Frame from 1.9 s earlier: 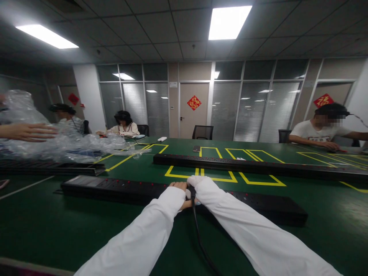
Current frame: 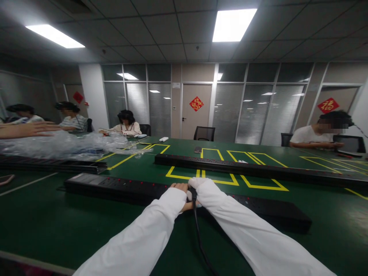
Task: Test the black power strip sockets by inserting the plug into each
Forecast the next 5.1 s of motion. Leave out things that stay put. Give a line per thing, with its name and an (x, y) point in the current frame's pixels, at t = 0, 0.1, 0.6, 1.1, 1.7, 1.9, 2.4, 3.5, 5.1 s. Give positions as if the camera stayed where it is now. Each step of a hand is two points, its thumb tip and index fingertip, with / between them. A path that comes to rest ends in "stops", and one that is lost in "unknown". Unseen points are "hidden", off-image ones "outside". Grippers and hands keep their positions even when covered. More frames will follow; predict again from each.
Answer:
black plug with cable: (193, 193) (194, 192) (205, 179) (214, 186) (209, 197) (208, 196) (193, 195) stops
black power strip with red lights: (154, 192) (155, 191) (153, 191) (155, 192) (155, 193) (152, 192) (141, 192) stops
right hand: (186, 194)/(190, 187) (186, 194)/(190, 188) (196, 176)/(196, 181) (204, 183)/(207, 187) (202, 191)/(206, 190) (202, 191)/(205, 190) (190, 190)/(192, 189) stops

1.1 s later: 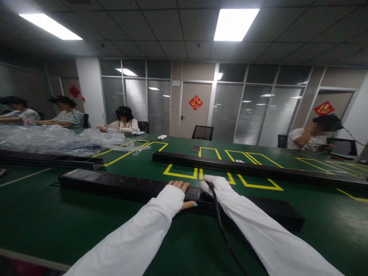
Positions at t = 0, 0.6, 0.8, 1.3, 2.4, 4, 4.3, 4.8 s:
black plug with cable: (210, 186) (206, 196) (205, 195) (190, 193) stops
black power strip with red lights: (152, 189) (151, 191) (149, 190) (138, 189) stops
right hand: (201, 182)/(204, 186) (199, 190)/(203, 188) (199, 189)/(202, 189) (187, 188)/(189, 187) (186, 190)/(189, 188) stops

